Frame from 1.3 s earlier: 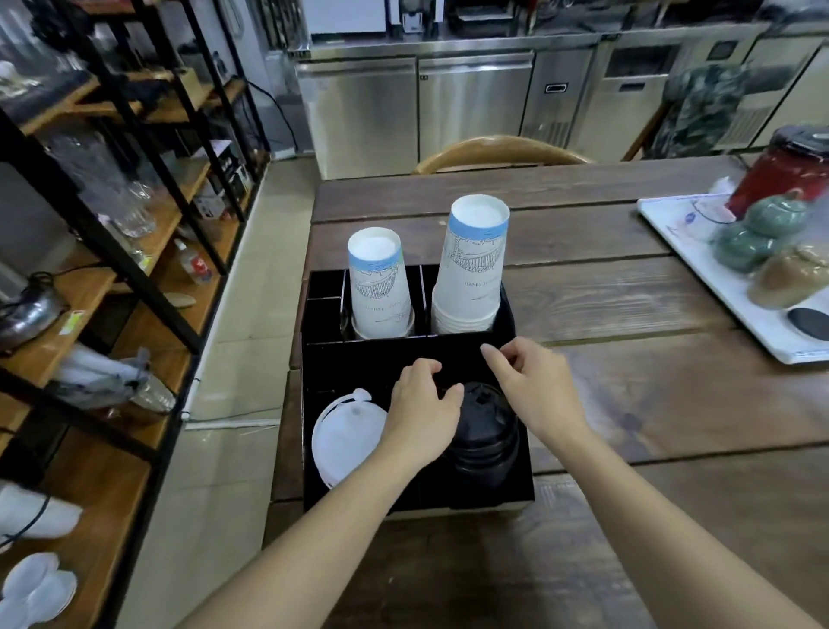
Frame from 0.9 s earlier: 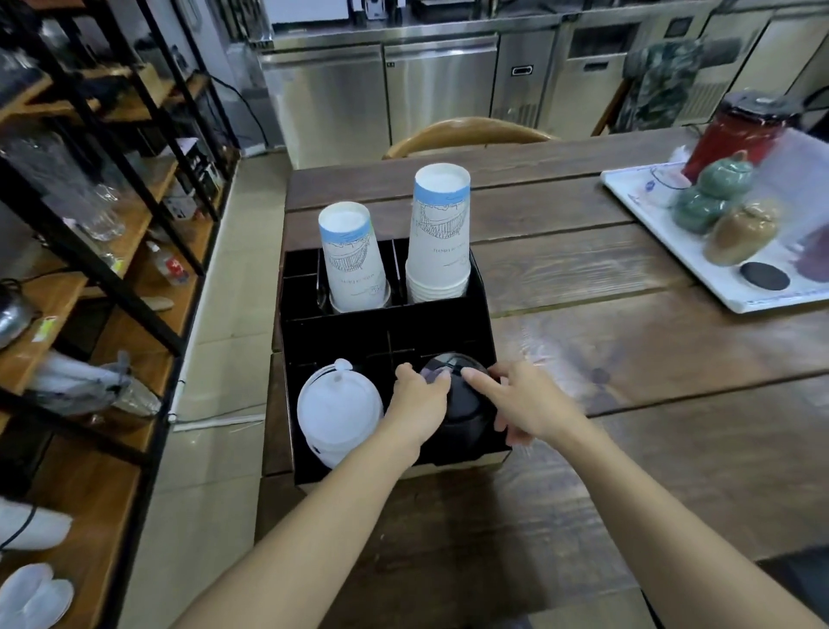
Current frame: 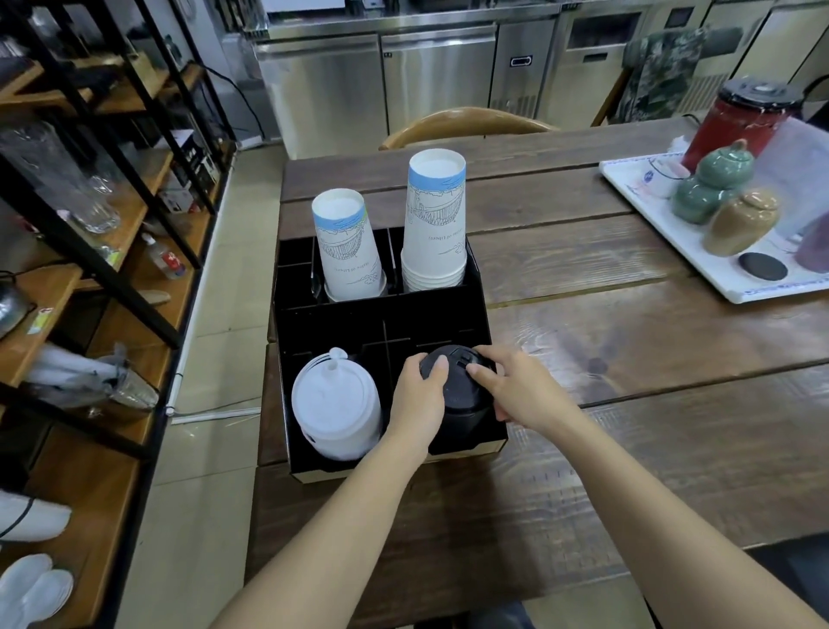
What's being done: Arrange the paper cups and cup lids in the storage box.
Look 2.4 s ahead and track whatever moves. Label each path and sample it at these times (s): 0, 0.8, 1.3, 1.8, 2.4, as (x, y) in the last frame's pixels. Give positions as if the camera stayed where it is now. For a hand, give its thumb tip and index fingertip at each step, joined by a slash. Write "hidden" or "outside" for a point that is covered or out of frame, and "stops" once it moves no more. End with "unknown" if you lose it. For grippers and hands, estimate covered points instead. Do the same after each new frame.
left hand: (443, 353)/(436, 351) (312, 379)/(299, 366) (326, 391)/(299, 381) (273, 379)/(303, 388) (319, 399)/(284, 380)
right hand: (468, 360)/(467, 344) (357, 379)/(372, 388) (345, 373)/(327, 366) (309, 444)/(320, 354) (323, 442)/(342, 366)

